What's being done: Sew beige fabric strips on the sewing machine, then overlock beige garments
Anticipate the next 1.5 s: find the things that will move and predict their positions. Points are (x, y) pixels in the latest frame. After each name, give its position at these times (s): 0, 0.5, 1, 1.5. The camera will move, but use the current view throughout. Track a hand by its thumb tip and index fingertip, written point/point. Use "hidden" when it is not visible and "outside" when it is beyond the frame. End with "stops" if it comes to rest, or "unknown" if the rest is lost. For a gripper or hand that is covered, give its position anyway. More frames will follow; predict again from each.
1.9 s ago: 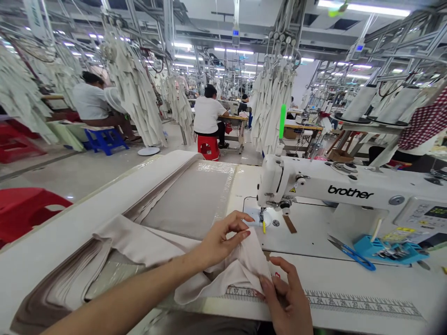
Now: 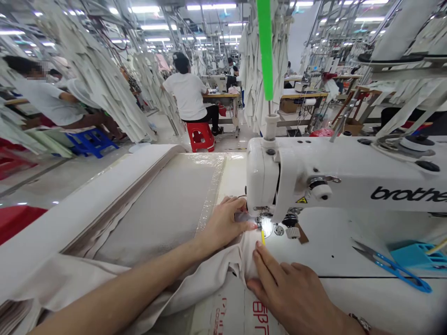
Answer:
beige fabric strip: (217, 273) (239, 267) (241, 266) (239, 270)
left hand: (254, 222)/(252, 213) (250, 281)/(255, 274) (258, 273)/(255, 271) (253, 272)/(266, 281)
right hand: (251, 278)/(254, 254) (285, 265)/(256, 258) (289, 273)/(255, 262) (289, 276)/(258, 268)

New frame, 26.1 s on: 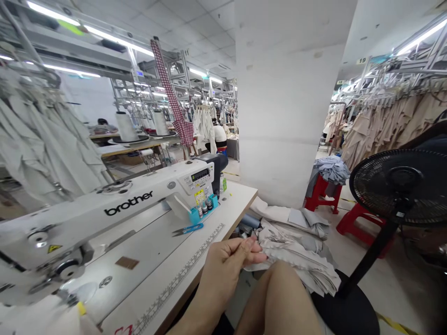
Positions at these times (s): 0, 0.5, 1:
beige fabric strip: (59, 318) (59, 318) outside
left hand: (263, 234)/(263, 252) (220, 294)/(240, 254) outside

